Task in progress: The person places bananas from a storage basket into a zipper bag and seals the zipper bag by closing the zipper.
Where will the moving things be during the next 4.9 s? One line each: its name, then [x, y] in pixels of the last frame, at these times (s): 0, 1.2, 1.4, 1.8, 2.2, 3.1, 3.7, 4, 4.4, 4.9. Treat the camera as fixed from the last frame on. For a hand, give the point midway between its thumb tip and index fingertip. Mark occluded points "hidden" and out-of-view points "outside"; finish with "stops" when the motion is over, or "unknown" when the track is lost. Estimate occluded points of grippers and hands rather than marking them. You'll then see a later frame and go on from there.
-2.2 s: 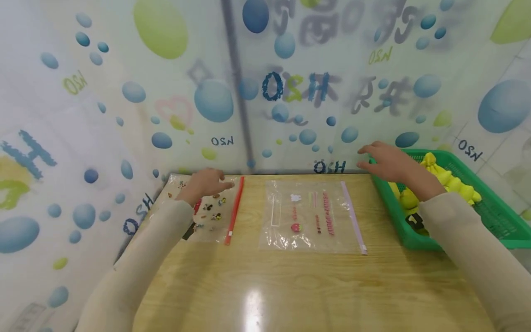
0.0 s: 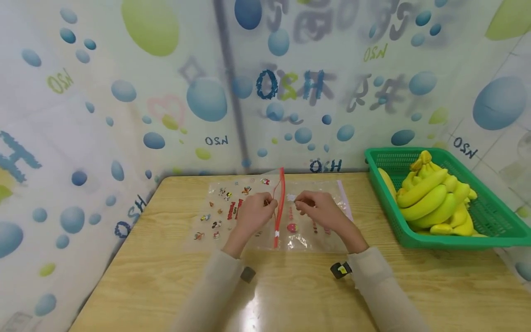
clear cartoon-print bag with red zipper: [239, 212] [249, 213] [250, 214] [258, 213] [258, 214] [259, 215] [261, 216] [260, 216] [260, 219] [261, 223]
right hand: [290, 204] [287, 199] [288, 201] [294, 202] [293, 204] [293, 206] [294, 209] [294, 210] [291, 210] [291, 215]

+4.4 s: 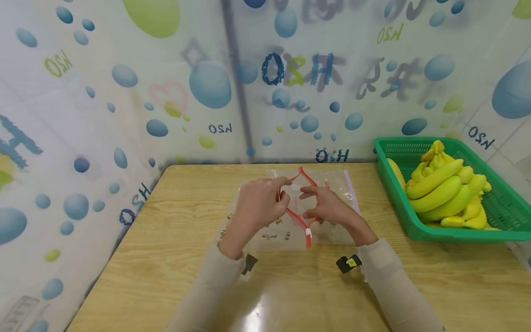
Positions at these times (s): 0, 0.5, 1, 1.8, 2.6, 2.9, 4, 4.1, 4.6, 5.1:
small bunch of yellow bananas: [439, 189] [439, 189] [439, 189] [439, 189] [439, 189] [439, 189] [433, 185] [433, 180] [431, 162] [388, 167]
right hand: [297, 202] [296, 207] [298, 206] [328, 177] [430, 145] [459, 147] [447, 160] [449, 154] [451, 131] [409, 139]

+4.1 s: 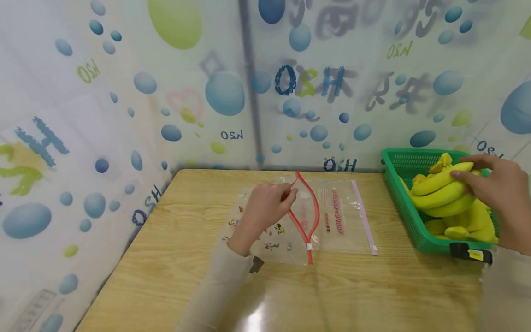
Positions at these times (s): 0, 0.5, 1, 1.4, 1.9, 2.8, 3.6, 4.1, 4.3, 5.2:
clear cartoon-print bag with red zipper: [270, 221] [269, 221] [269, 220] [269, 219] [270, 219] [271, 217] [271, 220] [275, 219] [275, 219] [278, 215]
small bunch of yellow bananas: [442, 190] [441, 172] [399, 175] [359, 190] [334, 201] [323, 200] [315, 206] [310, 207] [307, 209] [293, 215]
right hand: [457, 166] [460, 143] [419, 150] [378, 166] [349, 177] [334, 179] [319, 183] [315, 188] [310, 189] [293, 199]

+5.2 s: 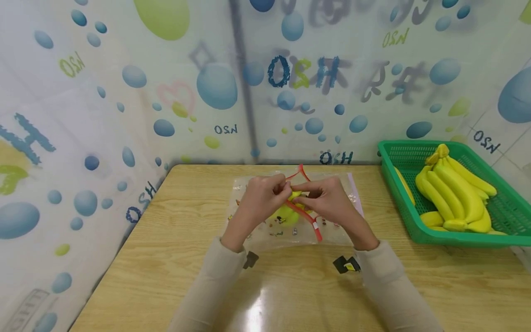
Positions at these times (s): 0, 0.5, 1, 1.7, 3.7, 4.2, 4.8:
small bunch of yellow bananas: [286, 210] [279, 214] [274, 217] stops
large bunch of yellow bananas: [452, 197] [452, 197] [452, 197] [452, 197] [452, 197] [448, 187] [442, 171]
right hand: [287, 194] [285, 198] [282, 205] [304, 186] unknown

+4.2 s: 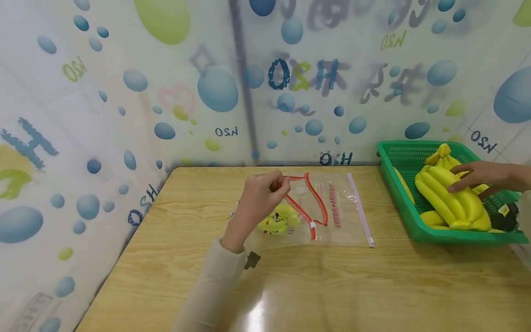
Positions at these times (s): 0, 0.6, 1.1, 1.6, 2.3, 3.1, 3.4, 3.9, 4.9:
small bunch of yellow bananas: [278, 219] [278, 219] [278, 219] [278, 219] [276, 216] [274, 216] [264, 229] [263, 227] [262, 238]
large bunch of yellow bananas: [447, 185] [442, 170] [376, 162] [331, 174] [319, 173] [308, 185] [305, 191] [302, 186] [294, 195]

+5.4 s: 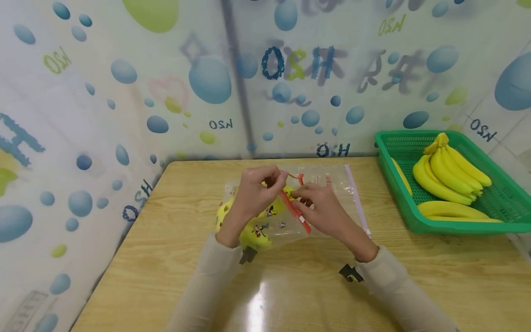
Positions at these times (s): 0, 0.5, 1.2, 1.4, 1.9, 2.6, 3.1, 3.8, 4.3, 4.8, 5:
large bunch of yellow bananas: [275, 203] [270, 211] [269, 220] stops
single yellow banana: [402, 176] [402, 176] [402, 176] [402, 176] [402, 176] [402, 176] [402, 176] [402, 175] [409, 173] [419, 148] [419, 130]
right hand: [286, 200] [287, 208] [285, 206] [290, 211] [298, 198] [367, 155] unknown

